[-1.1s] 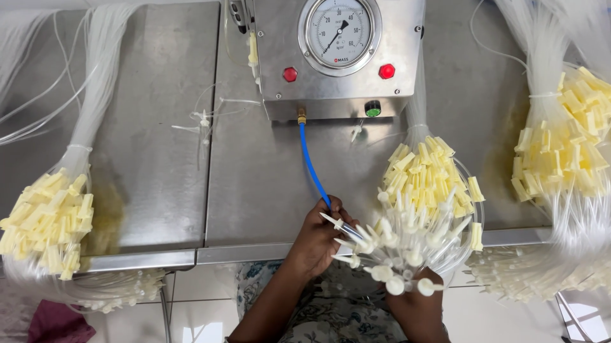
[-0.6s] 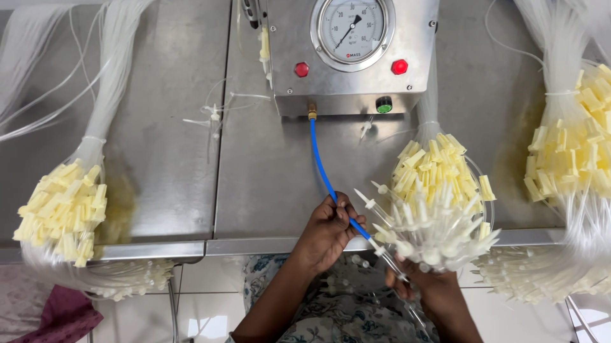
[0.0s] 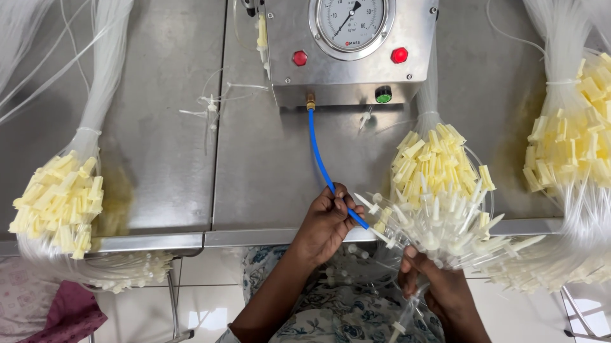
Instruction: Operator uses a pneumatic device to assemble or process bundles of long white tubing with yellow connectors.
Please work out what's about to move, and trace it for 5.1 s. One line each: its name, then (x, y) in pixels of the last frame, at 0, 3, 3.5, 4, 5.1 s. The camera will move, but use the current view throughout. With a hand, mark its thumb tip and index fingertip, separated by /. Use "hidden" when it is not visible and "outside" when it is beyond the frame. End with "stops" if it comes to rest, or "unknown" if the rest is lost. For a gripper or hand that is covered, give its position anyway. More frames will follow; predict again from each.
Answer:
tubing bundle with yellow connectors and white spikes: (438, 215) hidden hidden (438, 213) (415, 202)
left hand: (344, 198)/(344, 197) (352, 207)/(344, 202) (353, 208)/(345, 202) (354, 207)/(347, 203) (353, 222)/(346, 203)

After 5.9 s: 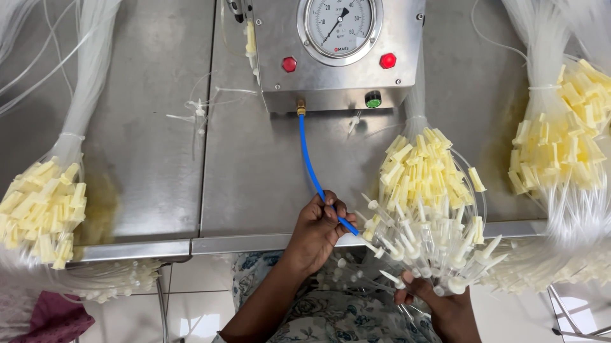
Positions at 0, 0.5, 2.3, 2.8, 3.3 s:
right hand: (409, 275)/(413, 261) (388, 268)/(393, 257) (398, 281)/(393, 278) (398, 254)/(394, 249) (398, 256)/(394, 249)

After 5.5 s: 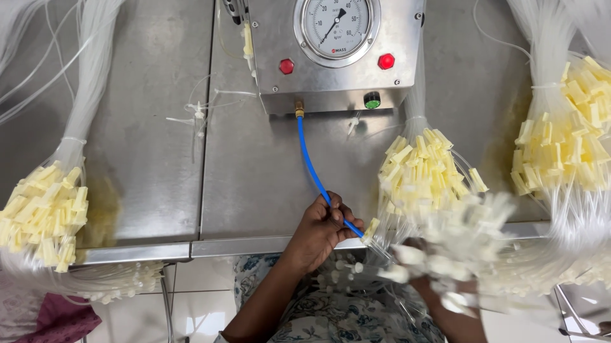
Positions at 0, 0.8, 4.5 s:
tubing bundle with yellow connectors and white spikes: (437, 221) (423, 212) (447, 232)
left hand: (345, 213)/(338, 209) (345, 211)/(340, 207) (352, 223)/(318, 183)
right hand: (388, 341)/(392, 323) (393, 260)/(389, 251) outside/(394, 315)

